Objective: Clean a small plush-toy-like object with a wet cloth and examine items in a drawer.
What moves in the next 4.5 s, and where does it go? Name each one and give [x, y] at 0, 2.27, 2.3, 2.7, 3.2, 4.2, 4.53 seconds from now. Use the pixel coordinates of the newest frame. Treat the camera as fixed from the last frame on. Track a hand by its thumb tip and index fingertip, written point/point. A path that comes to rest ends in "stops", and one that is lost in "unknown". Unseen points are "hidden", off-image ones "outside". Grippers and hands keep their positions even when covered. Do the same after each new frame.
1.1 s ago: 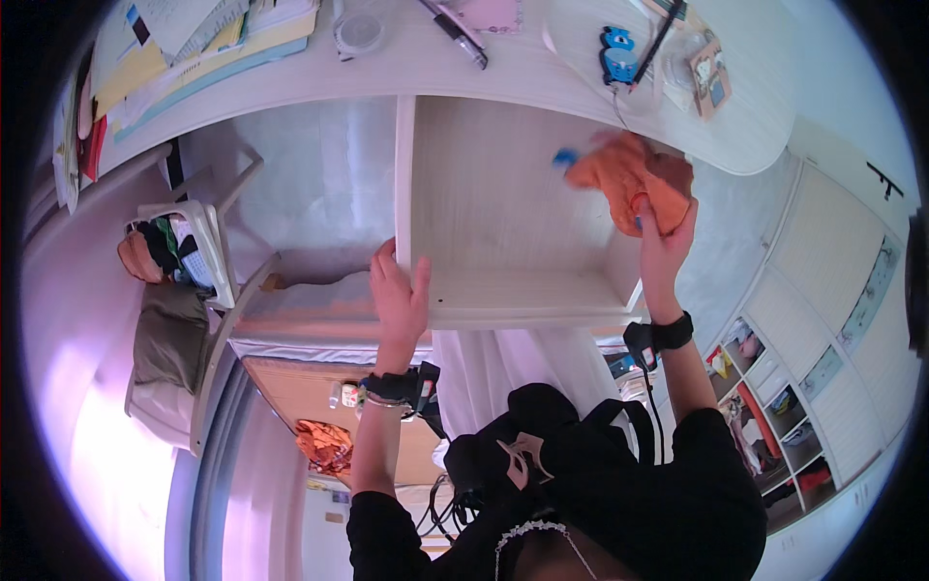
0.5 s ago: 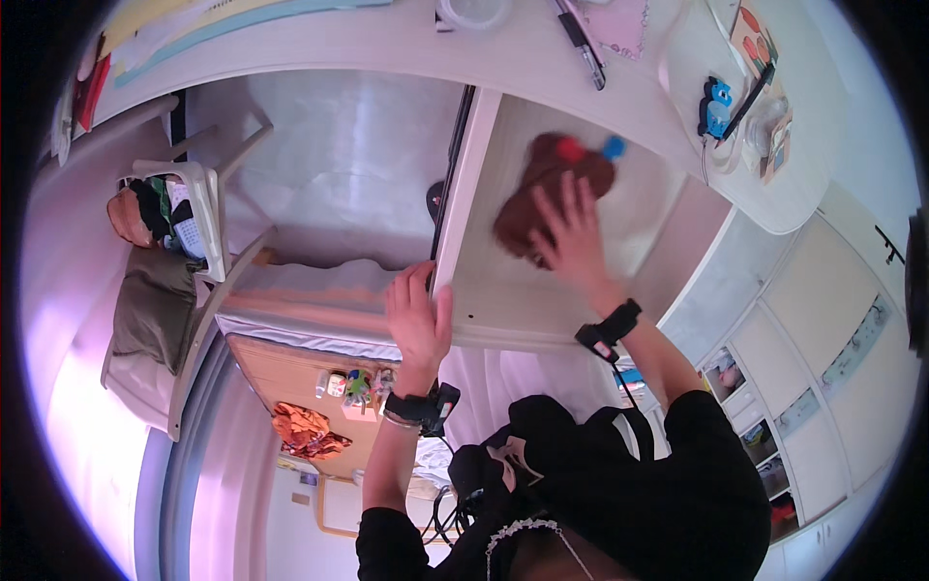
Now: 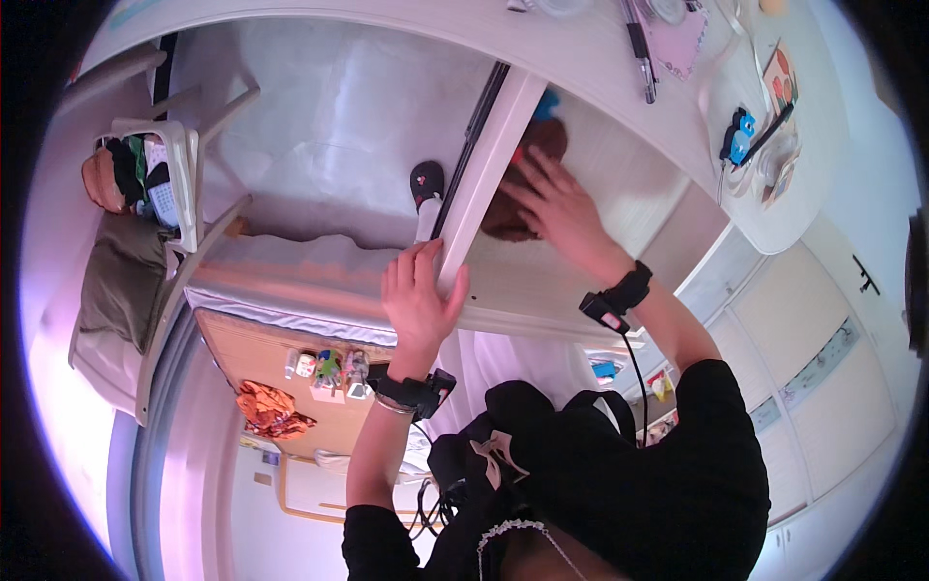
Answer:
brown and orange plush cleaning cloth: [525, 177] [651, 208] [647, 209] [541, 192] [513, 250] [660, 202] [650, 206]
right hand: [528, 213]/[504, 178] [656, 210]/[675, 185] [655, 213]/[672, 187] [558, 232]/[530, 202] [541, 284]/[510, 275] [673, 205]/[684, 172] [656, 215]/[680, 183]

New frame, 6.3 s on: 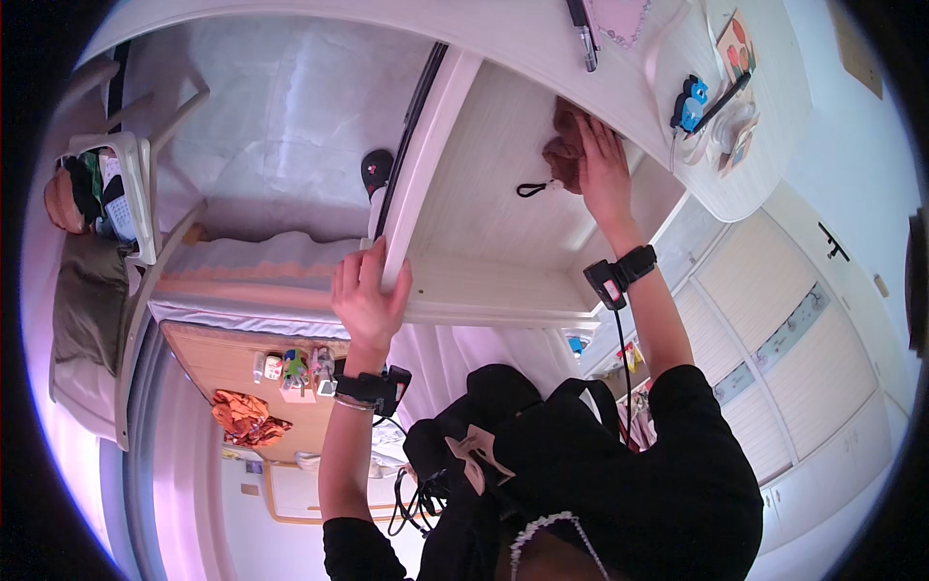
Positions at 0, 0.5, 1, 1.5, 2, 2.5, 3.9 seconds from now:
brown and orange plush cleaning cloth: [570, 148] [612, 167] [579, 248] [634, 177] [577, 279] [568, 261] [496, 259]
right hand: [588, 158]/[584, 118] [621, 164]/[638, 146] [586, 250]/[590, 235] [646, 189]/[656, 158] [581, 294]/[577, 284] [582, 267]/[580, 255] [492, 256]/[503, 247]

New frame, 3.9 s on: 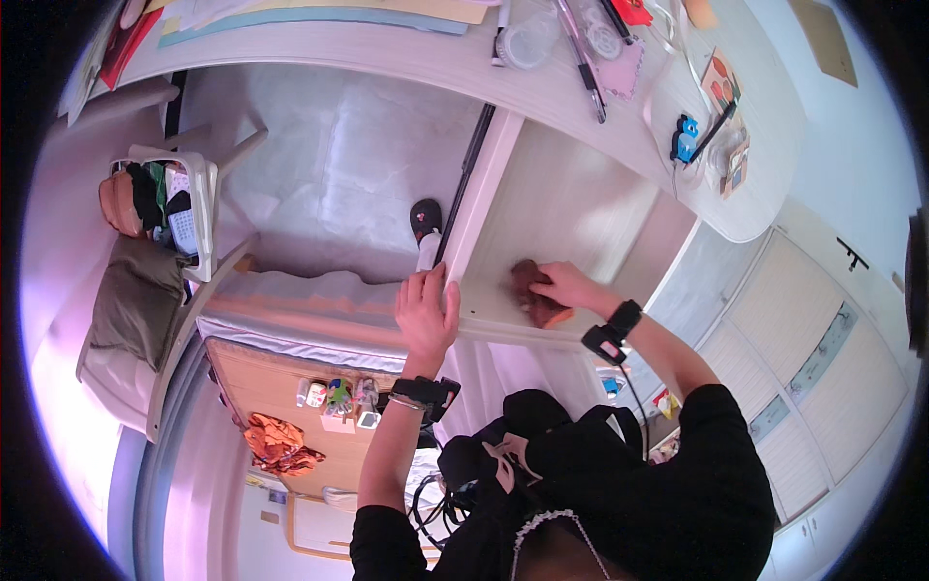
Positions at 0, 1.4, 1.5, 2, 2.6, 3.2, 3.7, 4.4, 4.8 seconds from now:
brown and orange plush cleaning cloth: [537, 293] [528, 247] [567, 228] [614, 218] [657, 204] [596, 291] [498, 276] [535, 186] [534, 247]
right hand: [533, 290]/[543, 283] [554, 268]/[543, 239] [588, 250]/[575, 221] [617, 261]/[610, 228] [665, 230]/[669, 207] [599, 312]/[602, 309] [505, 293]/[498, 282] [538, 193]/[540, 156] [556, 268]/[542, 226]

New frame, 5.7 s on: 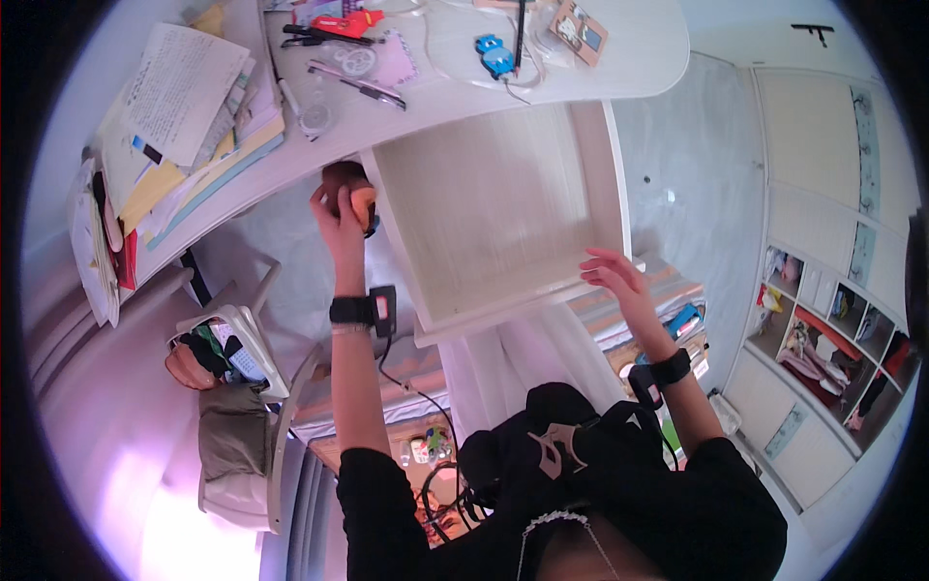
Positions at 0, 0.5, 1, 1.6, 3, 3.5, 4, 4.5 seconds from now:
brown and orange plush cleaning cloth: [350, 195] [391, 287] [430, 336] [572, 272] [628, 159] [653, 187] [633, 222] [561, 211]
white wooden drawer: [496, 211] [496, 211] [496, 211] [496, 211] [496, 211] [491, 167] [488, 122] hidden
left hand: [341, 196]/[327, 187] [387, 281]/[386, 268] [401, 321]/[414, 323] [564, 260]/[574, 258] [527, 296]/[514, 287] [515, 250]/[509, 239] [473, 170]/[460, 141] [410, 170]/[402, 149]
right hand: [600, 271]/[588, 252] [618, 288]/[607, 274] [643, 298]/[633, 289] [654, 309]/[647, 298] [628, 169]/[620, 161] [666, 193]/[649, 184] [657, 231]/[627, 210] [604, 227]/[577, 202]

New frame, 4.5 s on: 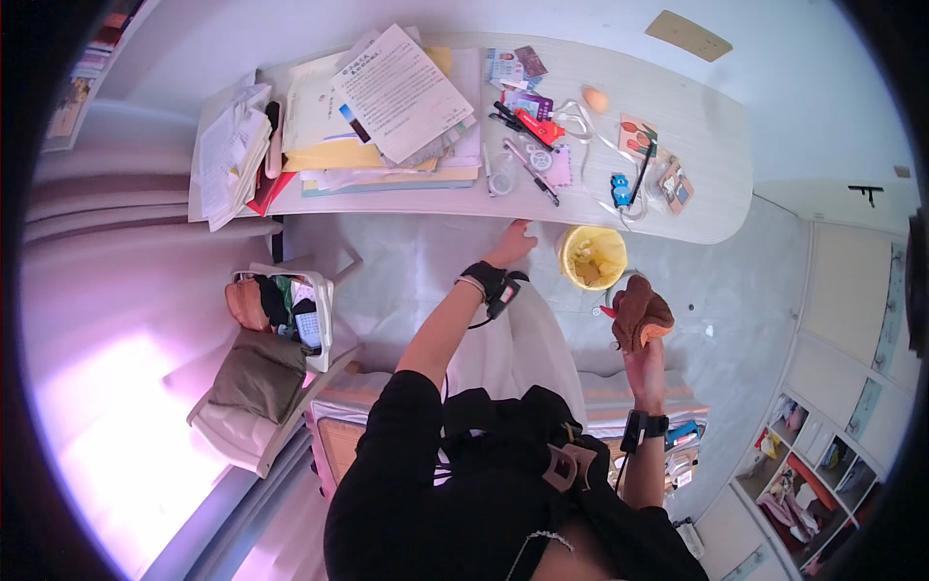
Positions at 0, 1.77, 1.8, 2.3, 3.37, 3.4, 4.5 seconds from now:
brown and orange plush cleaning cloth: [640, 314] [521, 305] [517, 306] [454, 259] [413, 253] stops
white wooden drawer: hidden [444, 250] [446, 253] [458, 264] [425, 267] stops
left hand: [548, 243]/[548, 226] [428, 312]/[427, 309] [430, 315]/[428, 311] [438, 352]/[438, 335] [392, 284]/[383, 265] [389, 281]/[380, 263] [387, 263]/[381, 250]
right hand: [661, 332]/[651, 312] [539, 314]/[537, 304] [534, 312]/[532, 303] [466, 275]/[466, 257] [422, 273]/[414, 249] [422, 273]/[415, 248] [430, 285]/[437, 259]

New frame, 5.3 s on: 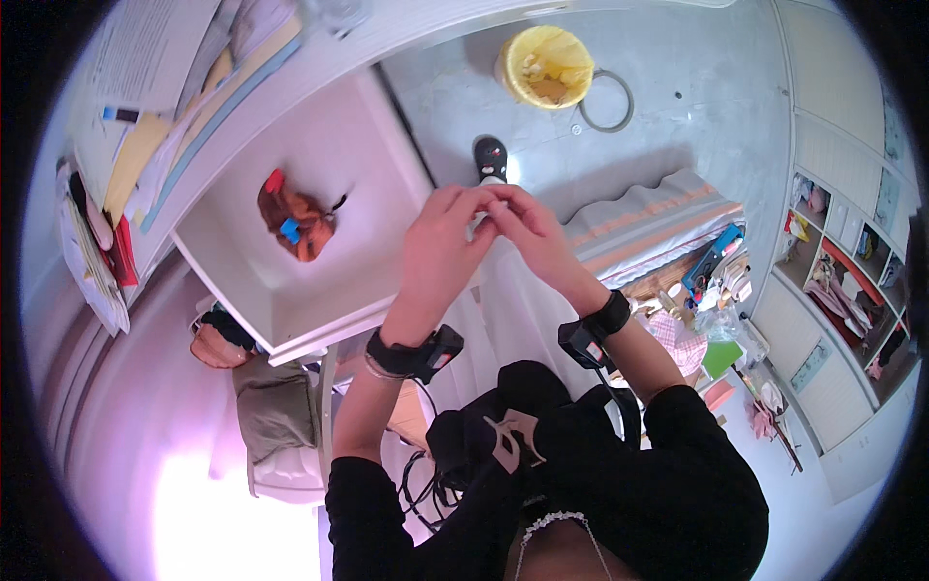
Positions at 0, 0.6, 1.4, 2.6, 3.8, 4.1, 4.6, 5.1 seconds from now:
brown and orange plush cleaning cloth: [295, 218] [295, 218] [295, 218] [264, 234] [299, 294] [346, 267] [355, 203] [320, 191]
small white scrap: [478, 219] [604, 87] hidden hidden hidden hidden hidden hidden
left hand: [495, 226]/[490, 202] [411, 288]/[395, 266] [293, 329]/[265, 332] [279, 332]/[277, 317] [274, 332]/[270, 314] stops
right hand: [495, 209]/[478, 197] [631, 93]/[615, 88] [341, 237]/[310, 194] [291, 254]/[261, 237] [319, 301]/[301, 303] [370, 274]/[348, 280] [380, 211]/[364, 206] [350, 207]/[317, 194]

